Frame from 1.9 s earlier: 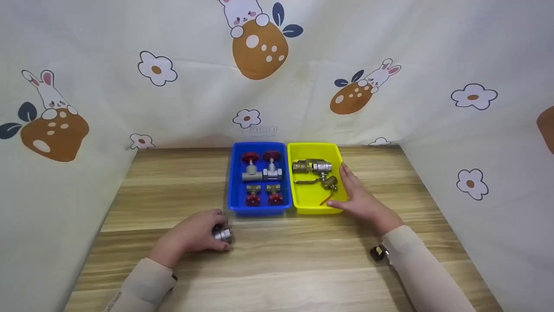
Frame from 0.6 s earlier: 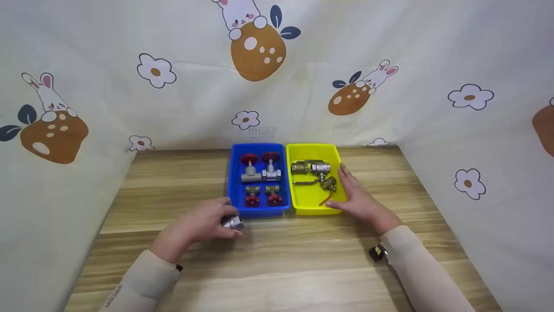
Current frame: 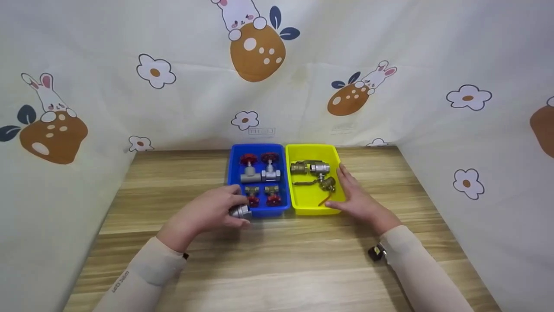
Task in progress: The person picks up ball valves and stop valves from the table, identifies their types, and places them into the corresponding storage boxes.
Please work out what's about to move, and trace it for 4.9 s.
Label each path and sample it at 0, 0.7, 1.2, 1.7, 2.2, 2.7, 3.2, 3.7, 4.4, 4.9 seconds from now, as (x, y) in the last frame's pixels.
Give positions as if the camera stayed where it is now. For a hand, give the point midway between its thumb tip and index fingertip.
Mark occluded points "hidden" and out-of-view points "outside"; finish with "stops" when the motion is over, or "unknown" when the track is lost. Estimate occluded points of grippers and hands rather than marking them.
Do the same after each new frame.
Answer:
silver ball valve with lever handle: (240, 211) (258, 202) (270, 197) (282, 192) (291, 190) (301, 187) (308, 186) (314, 185) (321, 184) (324, 184)
left hand: (245, 219) (263, 210) (275, 204) (287, 201) (295, 197) (306, 193) (311, 191) (317, 191) (320, 190) (323, 190)

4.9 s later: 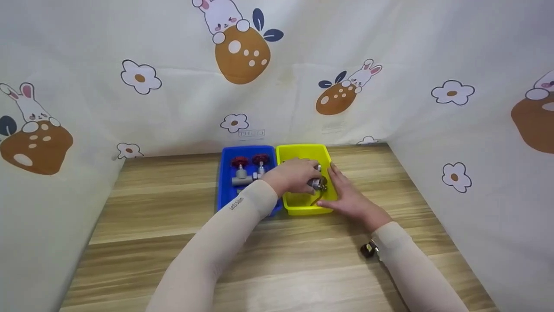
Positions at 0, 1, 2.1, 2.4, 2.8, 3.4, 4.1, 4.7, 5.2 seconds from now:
left hand: (315, 190) (315, 190) (311, 197) (312, 197) (312, 197) (308, 195) (315, 194) (311, 179) (297, 179)

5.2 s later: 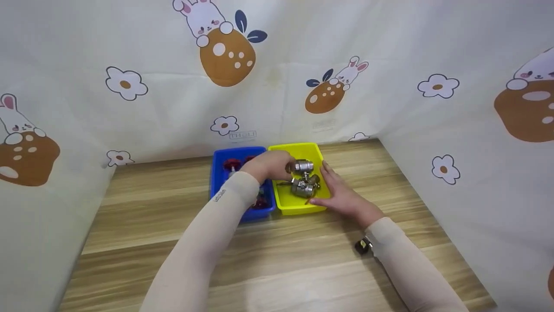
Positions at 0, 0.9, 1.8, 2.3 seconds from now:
left hand: (290, 178) (288, 188) (289, 187) (262, 178)

